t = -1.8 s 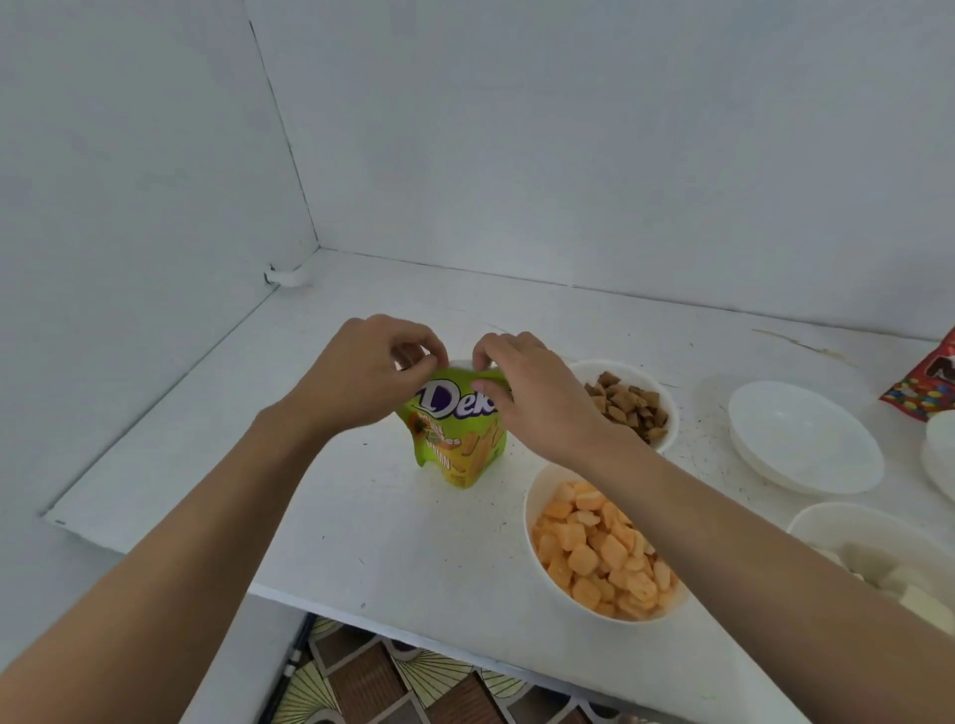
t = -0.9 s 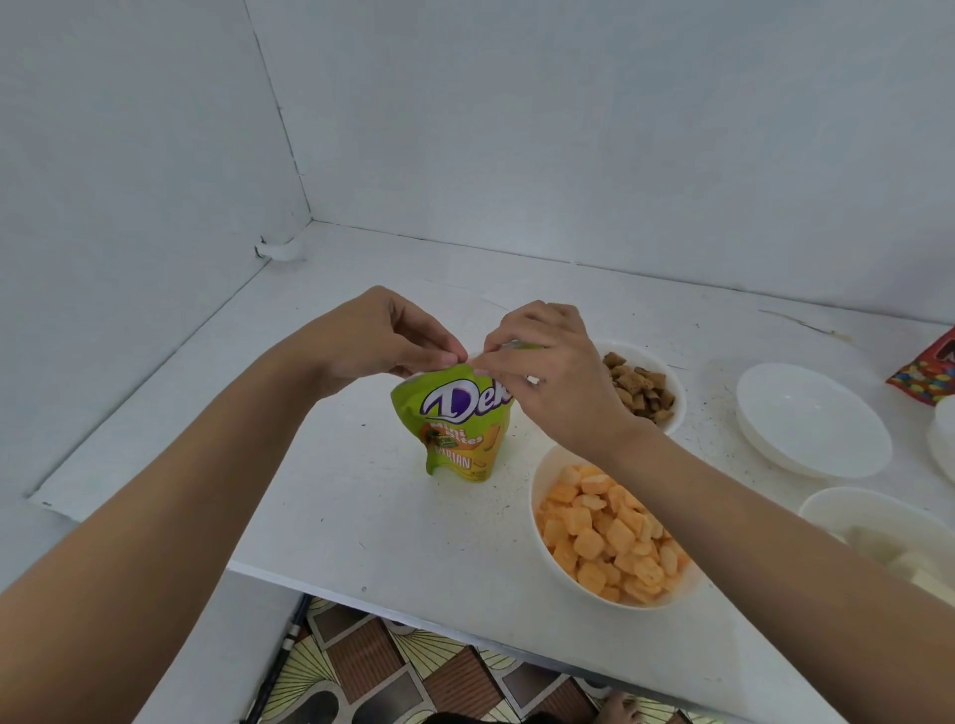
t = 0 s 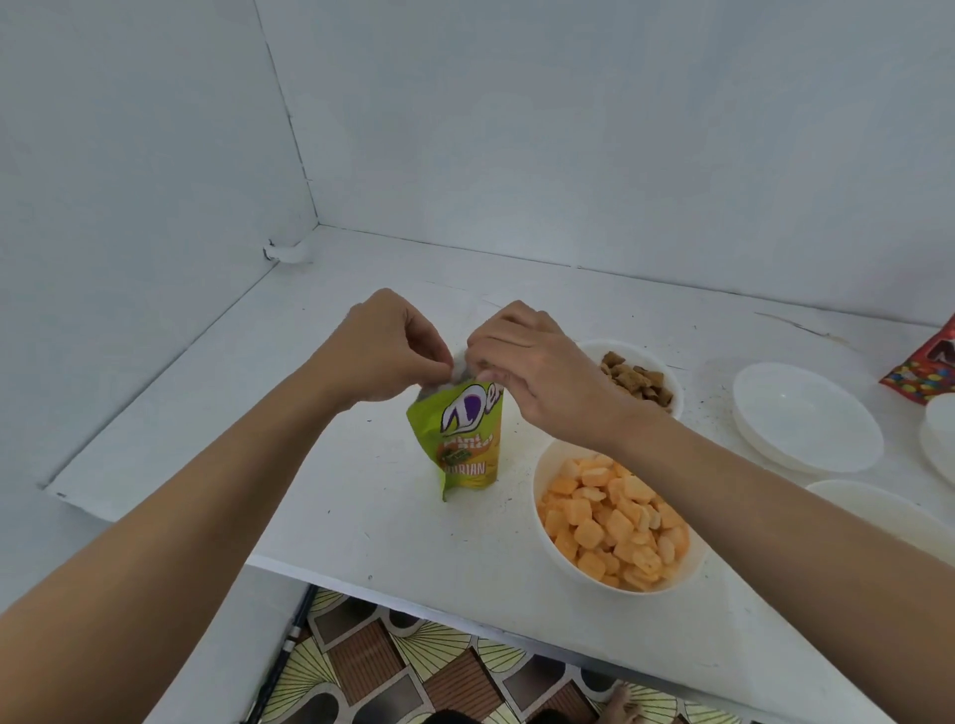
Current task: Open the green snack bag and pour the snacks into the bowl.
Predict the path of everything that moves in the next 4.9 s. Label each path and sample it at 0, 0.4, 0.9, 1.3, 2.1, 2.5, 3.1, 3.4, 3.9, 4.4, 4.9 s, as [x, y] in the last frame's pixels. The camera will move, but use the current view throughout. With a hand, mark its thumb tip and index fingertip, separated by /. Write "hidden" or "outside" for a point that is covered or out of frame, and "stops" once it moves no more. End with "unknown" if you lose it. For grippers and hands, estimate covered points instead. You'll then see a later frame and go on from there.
green Deka snack bag: [461, 430] [452, 401] [461, 389] [472, 391] [490, 398] [490, 372] [514, 276] [541, 276] [665, 290] [788, 302] [820, 332]
left hand: [444, 372]/[451, 370] [416, 343]/[425, 350] [427, 314]/[436, 323] [450, 323]/[456, 324] [456, 374]/[474, 358] [453, 401]/[449, 350] [460, 305]/[446, 278] [485, 269]/[478, 247] [618, 289]/[598, 254] [740, 308]/[725, 254] [789, 327]/[785, 270]
right hand: [487, 365]/[480, 373] [494, 364]/[486, 370] [494, 359]/[489, 364] [510, 365]/[483, 350] [469, 346]/[445, 341] [498, 310]/[474, 304] [558, 204]/[554, 193] [606, 223]/[611, 216] [741, 263]/[754, 245] [861, 300]/[865, 277] [869, 349]/[871, 322]

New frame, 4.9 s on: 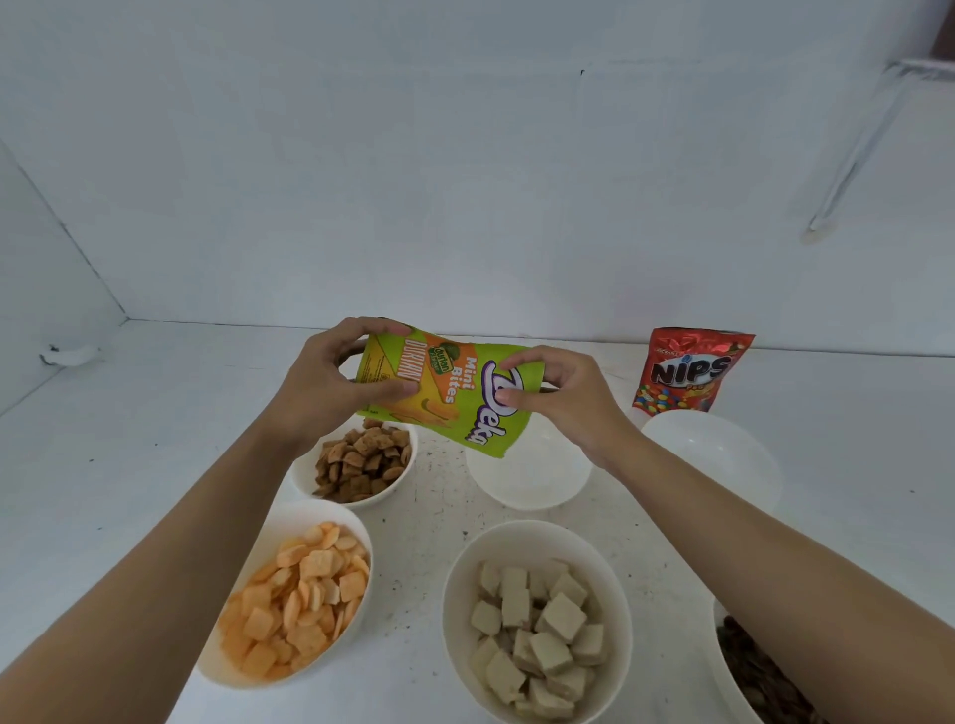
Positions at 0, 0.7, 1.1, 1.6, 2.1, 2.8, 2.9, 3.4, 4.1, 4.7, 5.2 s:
green Deka snack bag: [451, 388] [465, 388] [471, 384] [475, 373] [476, 373] [491, 364] [486, 369] [489, 371] [493, 393] [510, 385] [582, 387]
left hand: [412, 389]/[407, 337] [433, 375]/[433, 326] [441, 372]/[438, 323] [451, 359]/[447, 310] [458, 354]/[457, 308] [474, 350]/[476, 300] [471, 351]/[480, 300] [464, 349]/[481, 299] [479, 366]/[483, 325] [475, 377]/[462, 353] [542, 439]/[541, 415]
right hand: [499, 397]/[504, 371] [505, 400]/[518, 382] [517, 391]/[528, 376] [523, 377]/[539, 367] [518, 399]/[532, 391] [535, 386]/[551, 378] [528, 397]/[546, 390] [525, 405]/[546, 396] [540, 377]/[560, 363] [569, 356]/[578, 348] [620, 352]/[616, 336]

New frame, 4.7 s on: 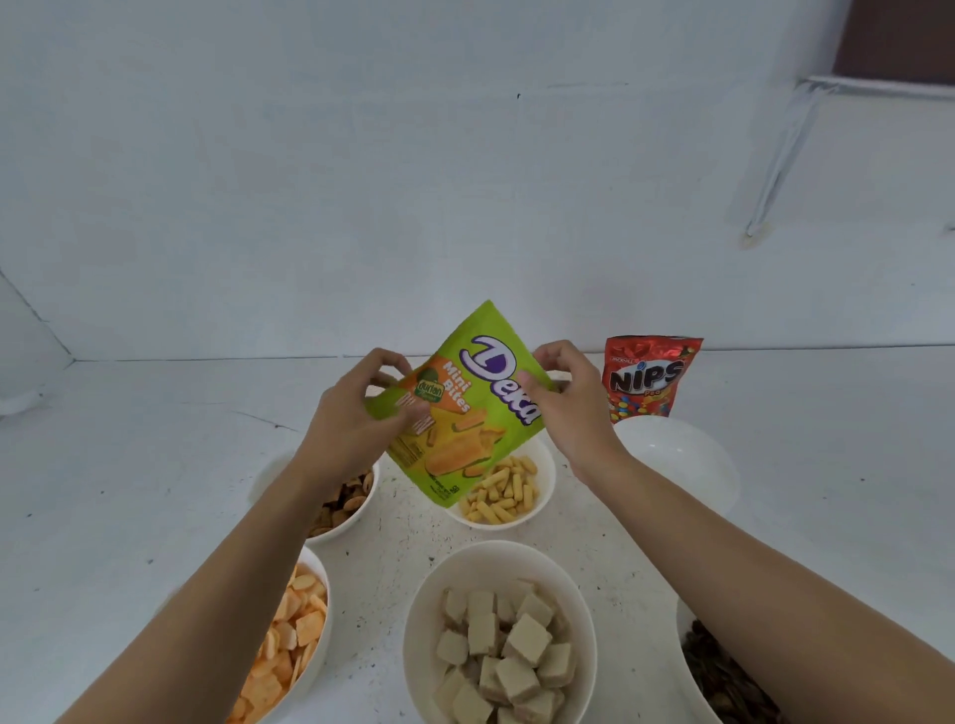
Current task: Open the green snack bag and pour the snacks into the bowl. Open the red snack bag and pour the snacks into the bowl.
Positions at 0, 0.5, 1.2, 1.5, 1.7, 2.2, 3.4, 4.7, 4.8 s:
green Deka snack bag: [463, 405] [528, 402] outside outside outside outside outside hidden hidden
left hand: [427, 399]/[412, 376] [484, 459]/[488, 434] outside unknown
right hand: [521, 371]/[529, 363] [563, 365]/[557, 349] outside outside outside outside outside outside [860, 653]/[885, 674]

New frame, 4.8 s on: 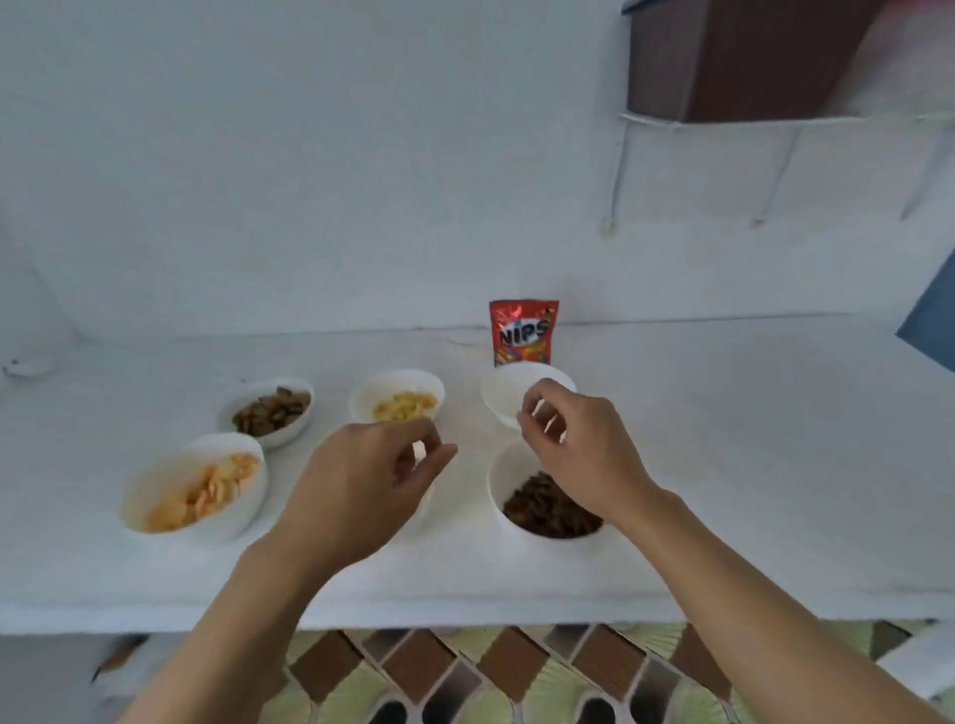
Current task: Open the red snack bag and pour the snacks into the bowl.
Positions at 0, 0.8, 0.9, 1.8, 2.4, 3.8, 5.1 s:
red Nips snack bag: [522, 333] [522, 333] [517, 332] [415, 292] [143, 316] [124, 446] [114, 444]
left hand: [454, 442]/[435, 462] [497, 305]/[496, 297] [502, 305]/[502, 293] [381, 252]/[395, 249] [79, 267]/[97, 261] [84, 397]/[89, 411] [50, 399]/[58, 400]
right hand: [519, 415]/[528, 422] [525, 304]/[525, 292] [526, 305]/[524, 292] [427, 252]/[418, 249] [142, 269]/[130, 261] [114, 399]/[106, 391] [105, 404]/[106, 406]

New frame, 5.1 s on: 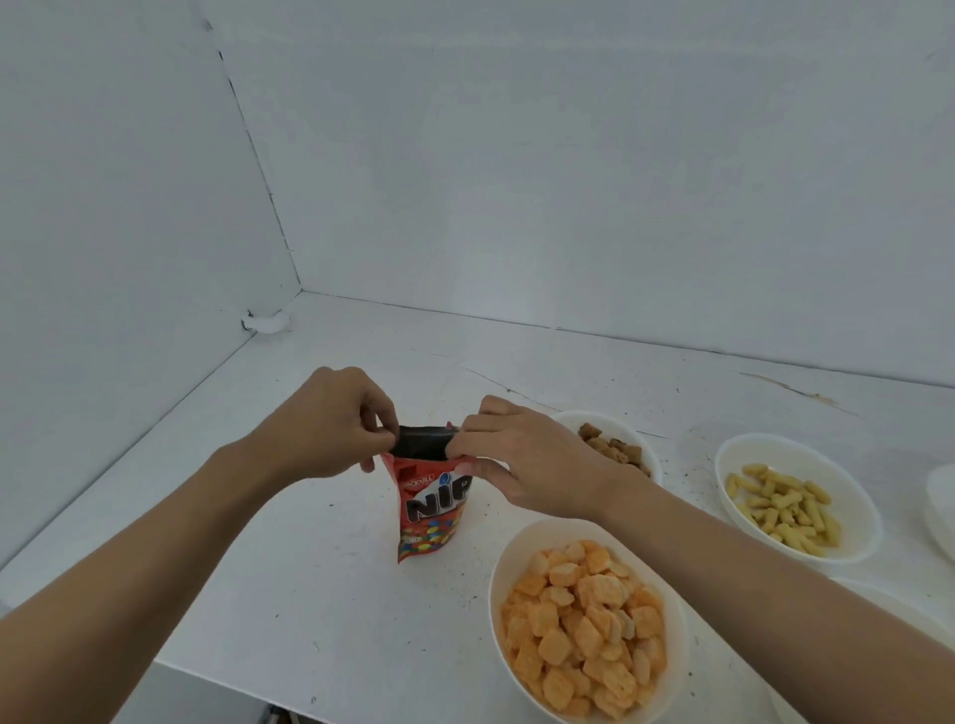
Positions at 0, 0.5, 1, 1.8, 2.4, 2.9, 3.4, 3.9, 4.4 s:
red Nips snack bag: [431, 494] [435, 487] [444, 482] [434, 496] [432, 509] [450, 442] [583, 358] [853, 371] outside
left hand: [384, 434]/[399, 441] [419, 424]/[425, 419] [400, 424]/[409, 426] [391, 500]/[395, 473] [411, 540]/[416, 534] [413, 487]/[414, 452] [530, 390]/[522, 361] [760, 372]/[742, 351] [917, 393]/[900, 375]
right hand: [460, 460]/[453, 458] [466, 448]/[437, 449] [462, 462]/[458, 452] [465, 470]/[428, 451] [412, 482]/[393, 490] [447, 377]/[421, 374] [616, 284]/[598, 279] [919, 318]/[909, 304] outside

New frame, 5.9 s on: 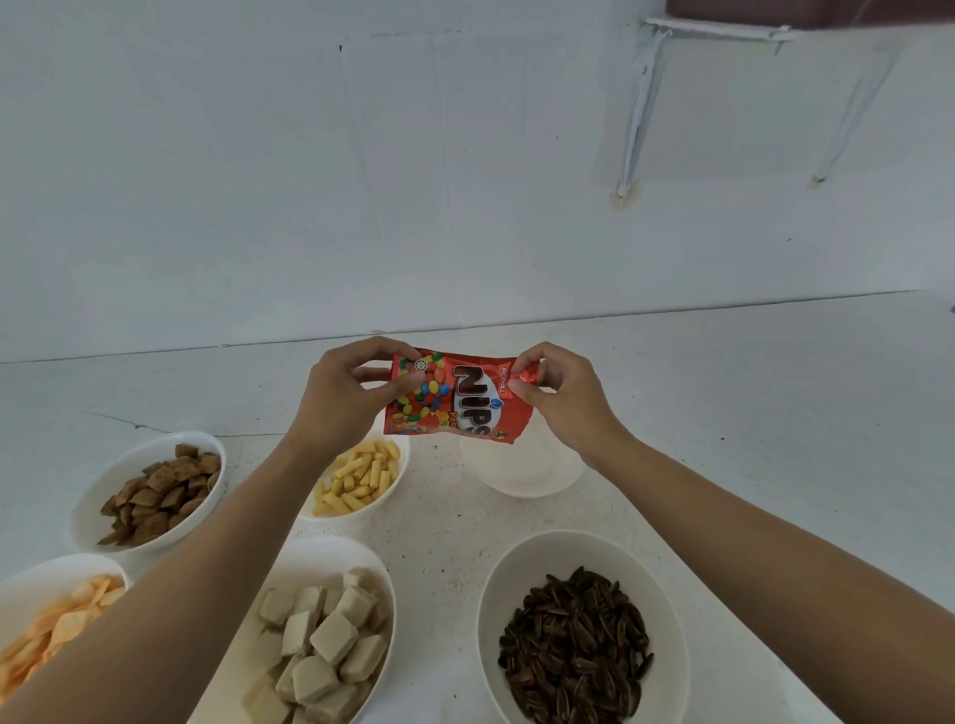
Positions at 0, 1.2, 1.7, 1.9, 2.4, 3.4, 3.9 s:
red Nips snack bag: [460, 397] [459, 401] [456, 402] [460, 393] [460, 392] [462, 393] [480, 390]
left hand: [416, 370]/[412, 358] [426, 365]/[423, 351] [425, 364]/[424, 349] [419, 360]/[417, 346] [426, 357]/[422, 343] [440, 342]/[442, 332] [462, 366]/[460, 341]
right hand: [510, 374]/[517, 369] [513, 381]/[521, 377] [510, 385]/[518, 382] [517, 368]/[521, 367] [515, 370]/[521, 369] [515, 377]/[528, 381] [533, 382]/[540, 377]

